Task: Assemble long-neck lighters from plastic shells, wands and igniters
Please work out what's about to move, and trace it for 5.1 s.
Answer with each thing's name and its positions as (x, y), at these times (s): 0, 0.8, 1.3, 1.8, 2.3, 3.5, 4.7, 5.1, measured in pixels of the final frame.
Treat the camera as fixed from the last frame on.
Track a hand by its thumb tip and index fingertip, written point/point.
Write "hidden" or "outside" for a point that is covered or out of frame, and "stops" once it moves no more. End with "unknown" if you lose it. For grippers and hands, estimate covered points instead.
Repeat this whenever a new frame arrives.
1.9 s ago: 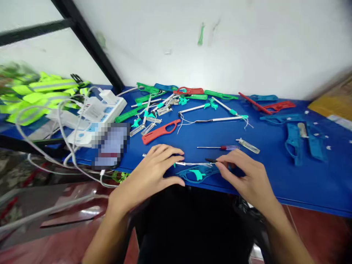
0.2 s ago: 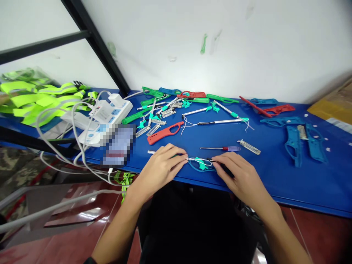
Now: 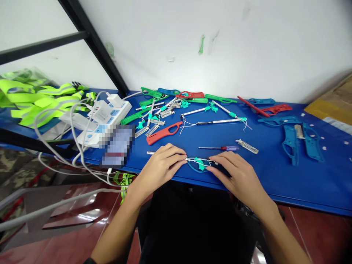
metal wand with teal collar and wired igniter: (178, 158) (173, 156) (173, 157) (173, 158) (172, 152) (175, 148) (172, 148) (170, 151)
teal plastic trigger: (201, 164) (203, 164) (204, 164) (203, 163) (202, 159) (195, 162) (186, 139) (187, 141)
left hand: (187, 161)/(189, 161) (198, 158)/(199, 160) (199, 156)/(197, 161) (198, 156)/(200, 154) (202, 166)/(207, 167) (190, 166)/(187, 169) (189, 142)/(187, 136) (190, 144)/(190, 137)
right hand: (209, 167)/(210, 161) (211, 166)/(211, 161) (212, 164)/(210, 162) (213, 164)/(210, 163) (214, 164)/(211, 160) (217, 159)/(214, 155) (213, 150)/(211, 153) (207, 157)/(204, 156)

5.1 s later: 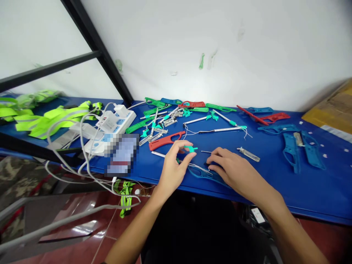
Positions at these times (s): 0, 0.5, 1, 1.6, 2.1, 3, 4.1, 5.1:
blue lighter shell half: (202, 173) (210, 173) (210, 173) (210, 173) (210, 173) (210, 173) (210, 173) (199, 172)
metal wand with teal collar and wired igniter: (174, 159) (174, 160) (176, 160) (176, 159) (181, 152) (177, 156) (171, 162) (168, 162)
teal plastic trigger: (191, 150) (199, 156) (205, 164) (206, 167) (209, 167) (206, 167) (205, 169) (200, 169)
left hand: (193, 152)/(193, 145) (204, 161)/(199, 152) (211, 170)/(207, 162) (212, 174)/(208, 166) (211, 174)/(212, 167) (212, 174)/(211, 163) (208, 173)/(210, 164) (194, 167)/(197, 168)
right hand: (210, 164)/(207, 164) (212, 161)/(208, 159) (216, 167)/(212, 165) (217, 170)/(219, 166) (216, 171)/(221, 164) (216, 168)/(217, 167) (212, 171)/(211, 171) (212, 173)/(208, 173)

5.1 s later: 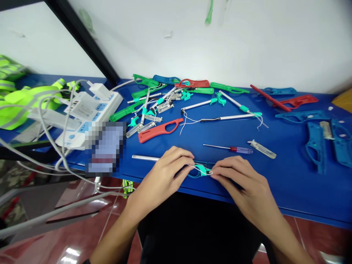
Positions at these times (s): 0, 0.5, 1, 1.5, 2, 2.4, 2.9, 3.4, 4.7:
blue lighter shell half: (200, 173) (200, 174) (198, 174) (208, 170) (208, 170) (208, 169) (207, 170) (207, 170) (200, 169)
metal wand with teal collar and wired igniter: (162, 161) (162, 160) (161, 160) (173, 160) (170, 160) (171, 161) (171, 162) (170, 161) (163, 160)
teal plastic trigger: (202, 170) (200, 171) (198, 169) (210, 166) (209, 167) (209, 165) (208, 165) (209, 166) (201, 166)
left hand: (194, 167)/(198, 168) (192, 169)/(197, 168) (191, 165)/(194, 168) (204, 163)/(207, 167) (203, 163)/(205, 166) (201, 162)/(205, 164) (199, 162)/(204, 164) (200, 161)/(204, 163) (194, 161)/(196, 162)
right hand: (216, 175)/(212, 176) (213, 174)/(209, 173) (210, 173)/(206, 174) (223, 170)/(219, 168) (222, 170)/(217, 170) (221, 167)/(217, 168) (222, 167)/(216, 167) (224, 170)/(219, 168) (212, 171)/(209, 169)

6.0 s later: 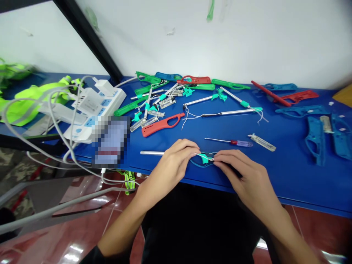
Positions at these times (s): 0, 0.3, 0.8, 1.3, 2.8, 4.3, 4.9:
right hand: (218, 163)/(212, 163) (218, 162)/(213, 163) (219, 162)/(213, 164) (214, 163)/(210, 156) (222, 156)/(215, 157) (225, 161)/(212, 150) (224, 164)/(219, 162)

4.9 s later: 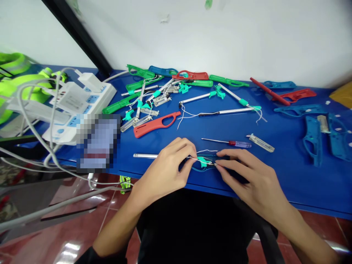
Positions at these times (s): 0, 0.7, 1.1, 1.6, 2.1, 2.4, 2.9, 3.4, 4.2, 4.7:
blue lighter shell half: (203, 165) (204, 165) (204, 164) (203, 163) (202, 163) (203, 163) (203, 163) (201, 161) (196, 160) (194, 161)
metal wand with teal collar and wired igniter: (164, 157) (164, 157) (164, 155) (164, 155) (164, 155) (164, 156) (164, 156) (172, 155) (161, 155) (162, 155)
left hand: (195, 157)/(198, 162) (197, 159)/(198, 164) (198, 159)/(201, 155) (198, 158)/(204, 156) (198, 159)/(205, 158) (197, 158)/(206, 158) (197, 157)/(207, 159) (194, 170)/(197, 144) (172, 158)/(176, 153) (172, 158)/(175, 153)
right hand: (222, 167)/(217, 165) (220, 169)/(217, 164) (220, 168)/(212, 159) (222, 167)/(211, 159) (218, 168)/(212, 159) (221, 168)/(211, 159) (213, 173)/(209, 159) (212, 164)/(211, 156) (206, 156)/(187, 151) (206, 157)/(190, 152)

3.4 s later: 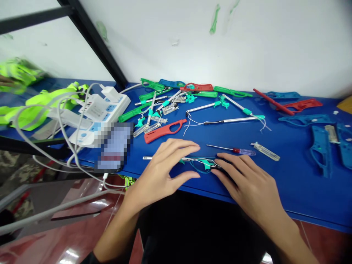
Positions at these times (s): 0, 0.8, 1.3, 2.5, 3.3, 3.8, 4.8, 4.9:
blue lighter shell half: (206, 166) (201, 165) stops
metal wand with teal collar and wired igniter: (179, 160) (169, 160) stops
teal plastic trigger: (206, 164) hidden hidden hidden (201, 164) (199, 161) (202, 164) (202, 164)
left hand: (199, 174)/(202, 150) (179, 163)/(183, 158) stops
right hand: (217, 170)/(216, 162) (211, 162)/(192, 156) (211, 163)/(196, 158) (205, 161)/(198, 162) (216, 172)/(202, 165) (206, 167)/(199, 162) (207, 163)/(202, 162) (207, 163)/(202, 162)

